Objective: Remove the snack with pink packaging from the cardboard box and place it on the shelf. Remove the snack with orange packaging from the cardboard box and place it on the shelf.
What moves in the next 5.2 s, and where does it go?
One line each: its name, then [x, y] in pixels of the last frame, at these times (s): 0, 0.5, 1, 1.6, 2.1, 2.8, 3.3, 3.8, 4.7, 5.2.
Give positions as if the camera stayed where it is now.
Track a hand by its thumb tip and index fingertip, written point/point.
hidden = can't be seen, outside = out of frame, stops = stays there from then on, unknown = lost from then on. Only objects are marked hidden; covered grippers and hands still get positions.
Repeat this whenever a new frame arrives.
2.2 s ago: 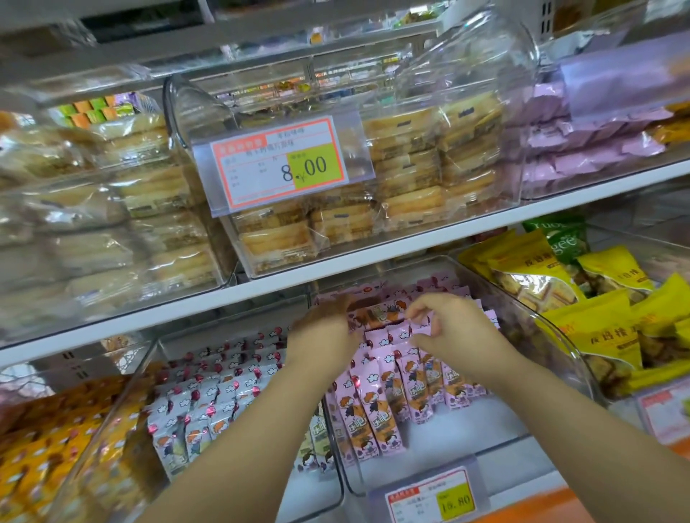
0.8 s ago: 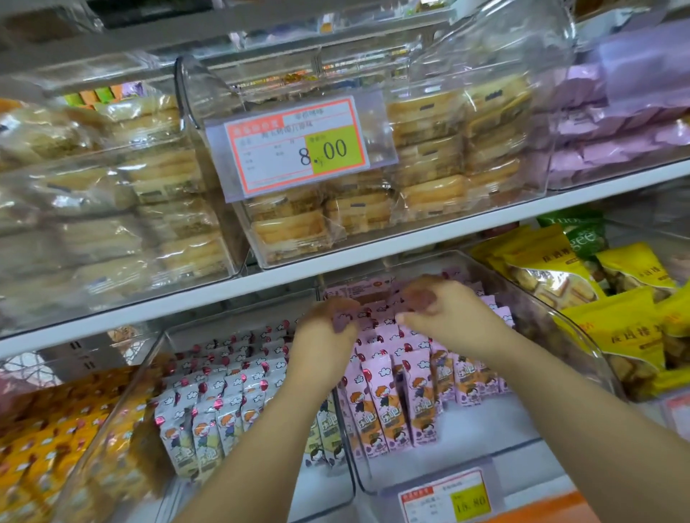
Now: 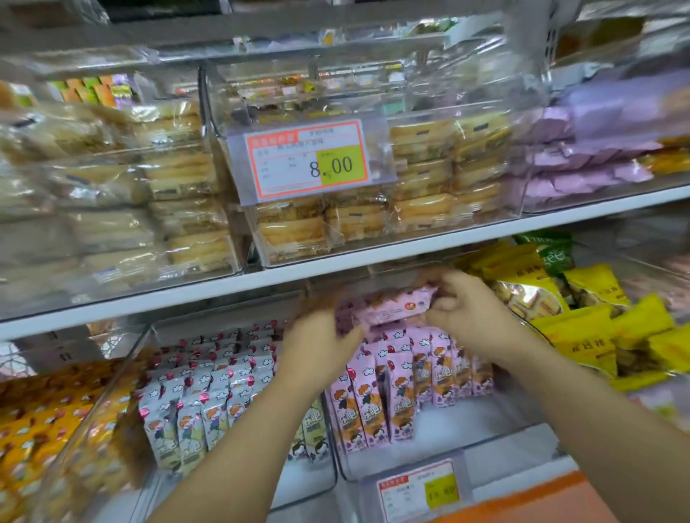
pink snack packet: [396, 307] [461, 332] [417, 388] [419, 390] [399, 415] [399, 415] [399, 415] [399, 415] [399, 415] hidden
left hand: [364, 323]/[349, 304] [410, 368]/[407, 329] [390, 371]/[388, 347] [397, 373]/[395, 331] [358, 415]/[362, 388] outside outside outside outside outside
right hand: [416, 317]/[408, 288] [456, 319]/[451, 278] [416, 368]/[397, 343] [413, 375]/[402, 336] [377, 456]/[363, 423] outside outside outside outside outside

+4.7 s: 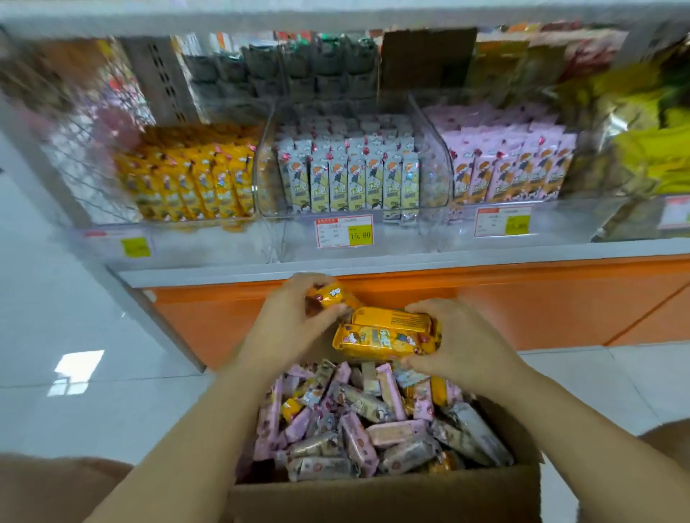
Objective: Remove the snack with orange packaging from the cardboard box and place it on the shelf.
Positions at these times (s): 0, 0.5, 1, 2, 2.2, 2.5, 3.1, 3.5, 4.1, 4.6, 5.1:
orange snack packet: [330, 297] [117, 159] [55, 157] [111, 176] [175, 176] [234, 196] [234, 206] stops
bunch of orange snack packets: [385, 333] [224, 197] [179, 118] [163, 172] [206, 164] [253, 195] [252, 203] stops
orange snack packet: hidden hidden hidden [162, 118] [162, 118] [162, 118] [162, 118] [209, 100] [179, 166] [211, 202] [214, 201]
left hand: [345, 305]/[342, 286] [140, 165]/[122, 138] [77, 161]/[56, 146] [111, 157]/[95, 138] [174, 163]/[161, 141] [235, 178]/[224, 168] [186, 152]/[186, 143] [196, 145]/[206, 111] [155, 138]/[143, 123] [201, 193]/[190, 178] [180, 192]/[182, 181]
right hand: [398, 357]/[397, 298] [219, 225]/[211, 155] [178, 135]/[185, 92] [138, 166]/[105, 130] [177, 160]/[162, 133] [227, 157]/[218, 142] [223, 155]/[203, 132] [225, 117]/[217, 92] [179, 159]/[171, 138] [218, 181]/[215, 172] [195, 173]/[187, 155]

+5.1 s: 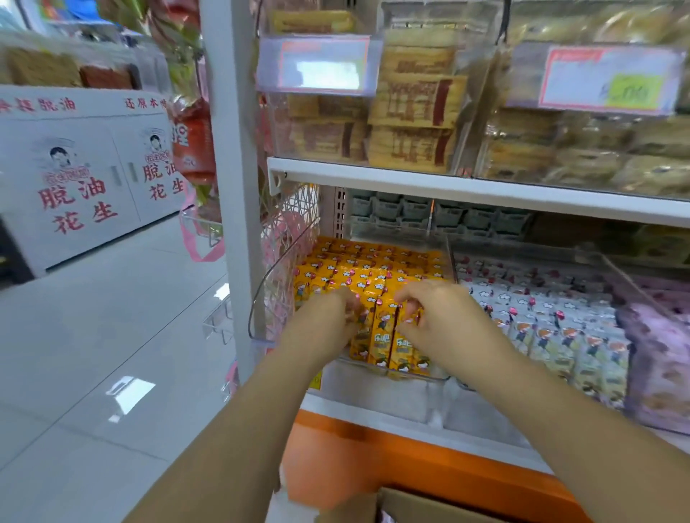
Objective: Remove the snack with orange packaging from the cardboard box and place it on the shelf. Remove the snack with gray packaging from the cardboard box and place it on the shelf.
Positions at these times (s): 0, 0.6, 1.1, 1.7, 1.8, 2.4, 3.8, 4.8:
left hand: [357, 319]/[358, 306] outside outside outside outside outside outside outside
right hand: [394, 315]/[386, 292] outside outside outside outside outside outside outside

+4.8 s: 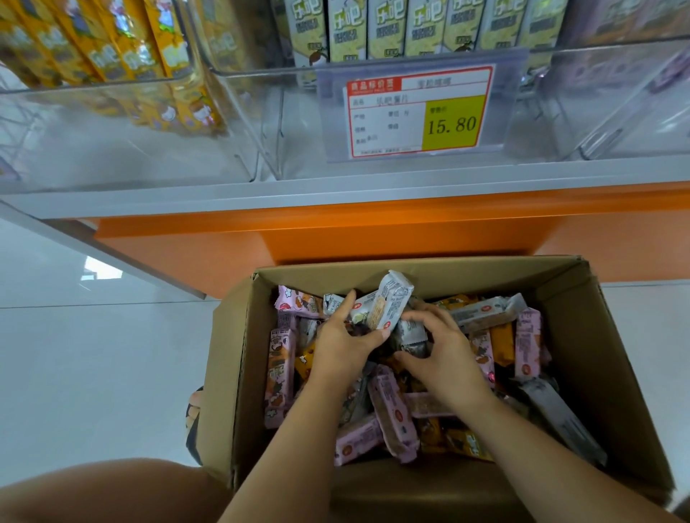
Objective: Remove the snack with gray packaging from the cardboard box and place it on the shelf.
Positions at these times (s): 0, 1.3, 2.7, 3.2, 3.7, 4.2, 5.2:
bunch of gray snack packets: [383, 304] [467, 326] outside outside outside outside outside
bunch of gray snack packets: [412, 332] [520, 335] outside outside outside stops
left hand: [391, 329]/[357, 289] [484, 373]/[432, 286] outside outside outside unknown
right hand: [396, 350]/[396, 313] [497, 416]/[526, 337] outside outside outside outside outside

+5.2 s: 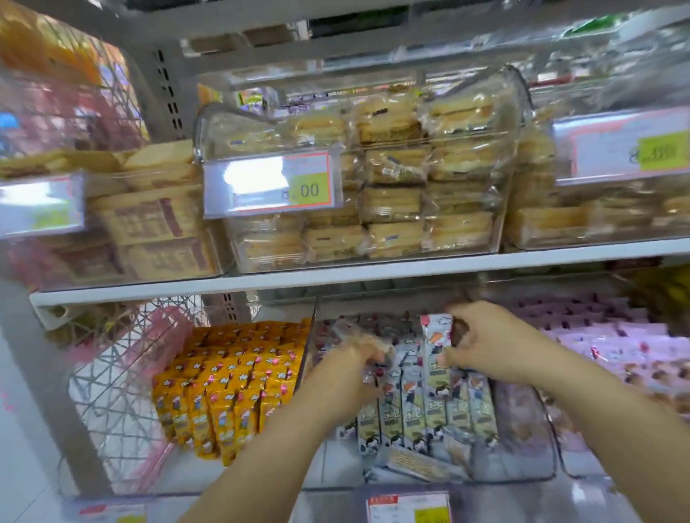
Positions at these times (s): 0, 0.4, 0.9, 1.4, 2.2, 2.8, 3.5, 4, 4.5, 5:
bunch of gray snack packets: [436, 361] [423, 403] [417, 400] [419, 399] [398, 403] [400, 405] [389, 405] [389, 405] [389, 405] hidden
gray snack packet: [361, 335] [361, 335] [361, 335] [361, 335] [361, 335] [361, 335] [386, 345] [392, 335] [370, 356] [329, 418]
left hand: [386, 374]/[392, 347] [389, 396]/[397, 356] [370, 404]/[392, 362] [370, 395]/[394, 355] [367, 386]/[376, 358] [345, 395]/[379, 365] [366, 351]/[366, 319] [386, 331]/[384, 314] [349, 348]/[360, 356] [300, 371]/[308, 361]
right hand: [430, 354]/[432, 328] [417, 402]/[411, 379] [411, 396]/[420, 379] [412, 395]/[430, 381] [401, 398]/[403, 386] [413, 392]/[415, 388] [402, 373]/[401, 357] [404, 322]/[412, 294] [374, 356]/[370, 327] [330, 399]/[324, 385]

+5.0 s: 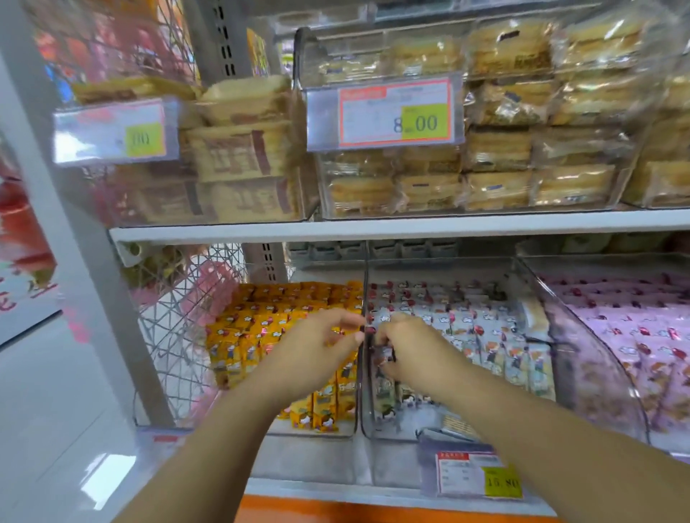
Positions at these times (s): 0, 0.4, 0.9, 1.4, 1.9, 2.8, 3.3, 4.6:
bunch of gray snack packets: [527, 414] [527, 414] [537, 398] [558, 368] [560, 374] [570, 402] stops
gray snack packet: [532, 315] [532, 315] [532, 315] [532, 315] [532, 315] [527, 304] [585, 314] [524, 397]
left hand: [364, 327]/[373, 318] [360, 315]/[370, 303] [468, 373]/[474, 369] [476, 404]/[486, 397] [569, 396]/[541, 386] [539, 310]/[512, 305] [532, 320]/[554, 289] [534, 395]/[523, 343]
right hand: [384, 359]/[377, 346] [450, 370]/[443, 359] [532, 412]/[514, 400] [553, 353]/[555, 333] [527, 338]/[541, 327] [582, 328]/[577, 330] [590, 331]/[581, 289] [573, 341]/[558, 311]

